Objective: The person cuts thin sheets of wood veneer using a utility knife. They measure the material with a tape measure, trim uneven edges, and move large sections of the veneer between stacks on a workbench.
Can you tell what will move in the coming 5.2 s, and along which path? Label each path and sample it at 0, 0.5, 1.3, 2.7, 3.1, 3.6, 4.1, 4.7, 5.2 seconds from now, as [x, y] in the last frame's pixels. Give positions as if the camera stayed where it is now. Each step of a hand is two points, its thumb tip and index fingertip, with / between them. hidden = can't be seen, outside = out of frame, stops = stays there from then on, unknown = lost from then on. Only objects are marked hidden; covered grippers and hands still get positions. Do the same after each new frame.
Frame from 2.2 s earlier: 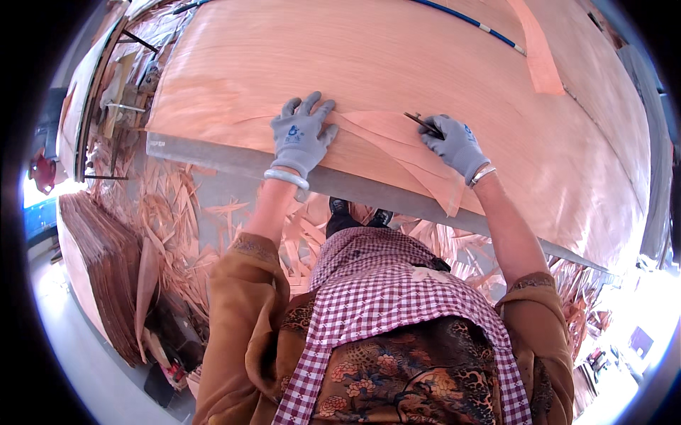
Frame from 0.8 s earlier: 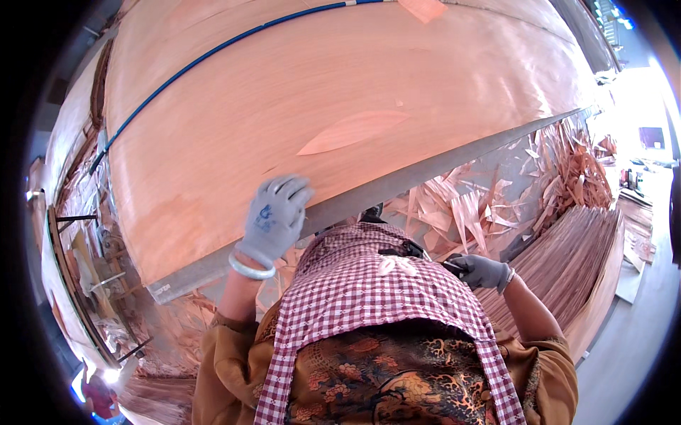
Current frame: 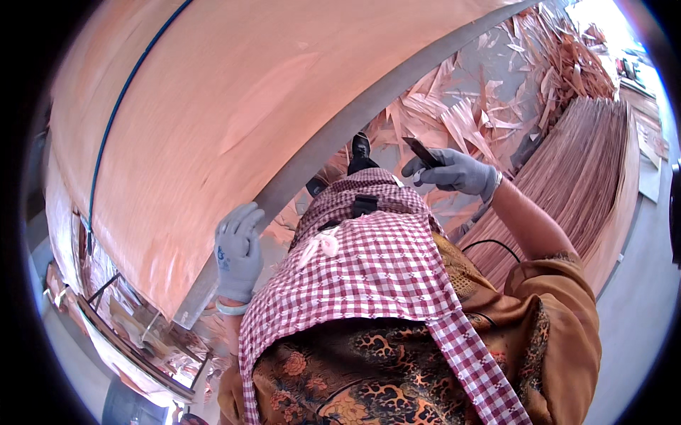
black utility knife: [424, 153] [343, 146] [304, 178] [270, 207] [268, 154] [248, 116] [271, 169] [308, 41] [338, 85]
white perforated tape strip: hidden [326, 187] [258, 212] [251, 237] [255, 192] [240, 148] [256, 182] [349, 91] [298, 67]
left hand: [250, 232]/[259, 214] [338, 196]/[329, 175] [229, 205]/[253, 199] [248, 219]/[259, 220] [233, 177]/[230, 182] [217, 147]/[204, 141] [262, 165]/[248, 140] [302, 86]/[294, 59] [320, 92]/[321, 66]
right hand: [423, 180]/[411, 175] [339, 180]/[342, 175] [299, 206]/[297, 195] [276, 226]/[261, 210] [273, 182]/[275, 175] [259, 137]/[268, 132] [273, 181]/[288, 174] [310, 62]/[318, 61] [343, 100]/[346, 97]

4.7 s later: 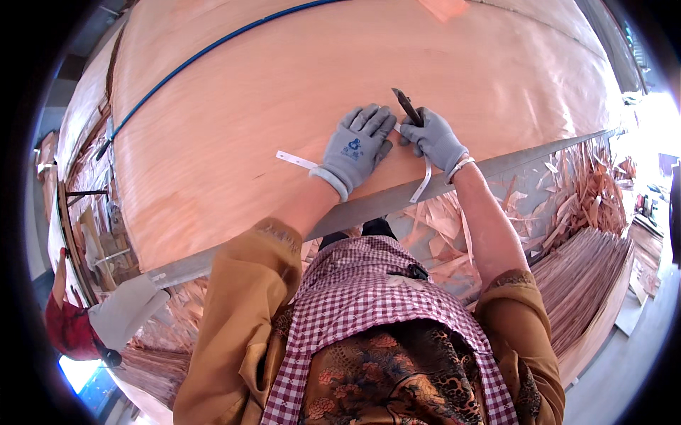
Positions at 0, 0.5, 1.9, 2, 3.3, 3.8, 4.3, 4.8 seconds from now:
black utility knife: [409, 108] [415, 159] [419, 289] [414, 287] [548, 55] [517, 167] [532, 225] [505, 157]
large veneer sheet: [319, 74] [319, 74] [313, 65] [317, 67] outside [382, 45] [414, 152] [337, 28]
white perforated tape strip: [425, 170] [396, 128] [396, 126] [396, 126] hidden hidden hidden hidden
long blue rod: [303, 7] [303, 7] [303, 7] [303, 7] [303, 7] [303, 7] [303, 7] [449, 176]
left hand: [387, 144]/[392, 118] [397, 156]/[408, 135] [285, 206]/[286, 197] [285, 203]/[286, 195] [242, 100]/[247, 63] [258, 210]/[262, 180] [363, 291]/[355, 267] [314, 200]/[304, 189]
right hand: [402, 127]/[407, 129] [413, 174]/[416, 172] [423, 310]/[417, 294] [420, 311]/[415, 294] [540, 56]/[531, 54] [508, 174]/[502, 166] [525, 231]/[520, 222] [500, 172]/[491, 154]

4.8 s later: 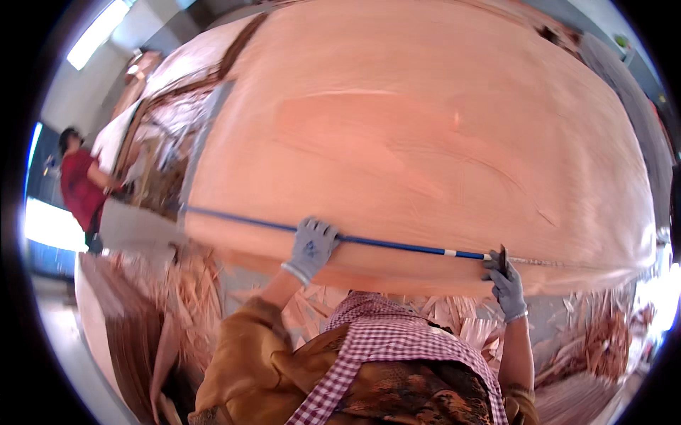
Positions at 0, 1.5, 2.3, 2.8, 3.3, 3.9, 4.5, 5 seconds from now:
black utility knife: [502, 261] [554, 156] [457, 170] [461, 163] [457, 155] [373, 160] [434, 179] [523, 156]
long blue rod: [431, 251] [517, 70] stops
long wide veneer strip: [410, 122] [417, 81] [401, 175] [396, 165] [407, 190] [400, 201] [424, 205] [424, 205]
left hand: [332, 240]/[328, 229] [292, 66]/[302, 62] [336, 147]/[326, 156] [341, 137]/[341, 135] [365, 171]/[362, 149] [361, 170]/[342, 147] [405, 163]/[404, 142] [406, 162]/[404, 141]
right hand: [493, 274]/[491, 257] [532, 156]/[529, 144] [463, 177]/[455, 160] [464, 169]/[457, 157] [455, 161]/[450, 151] [385, 170]/[394, 170] [453, 185]/[454, 185] [521, 158]/[523, 157]

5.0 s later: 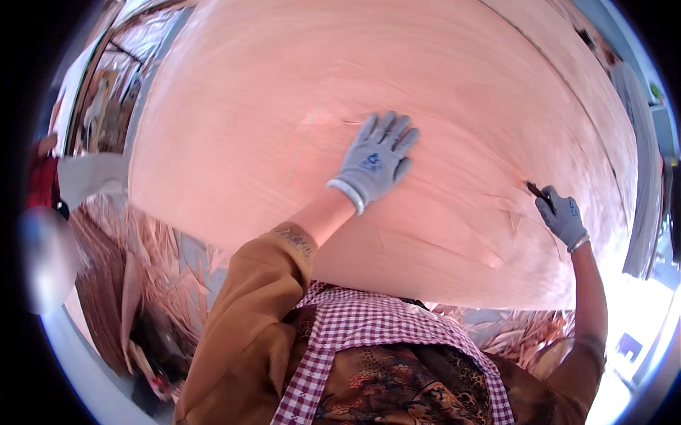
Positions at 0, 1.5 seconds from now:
black utility knife: [538, 193] [514, 216]
right hand: [536, 196]/[538, 193] [518, 231]/[522, 233]

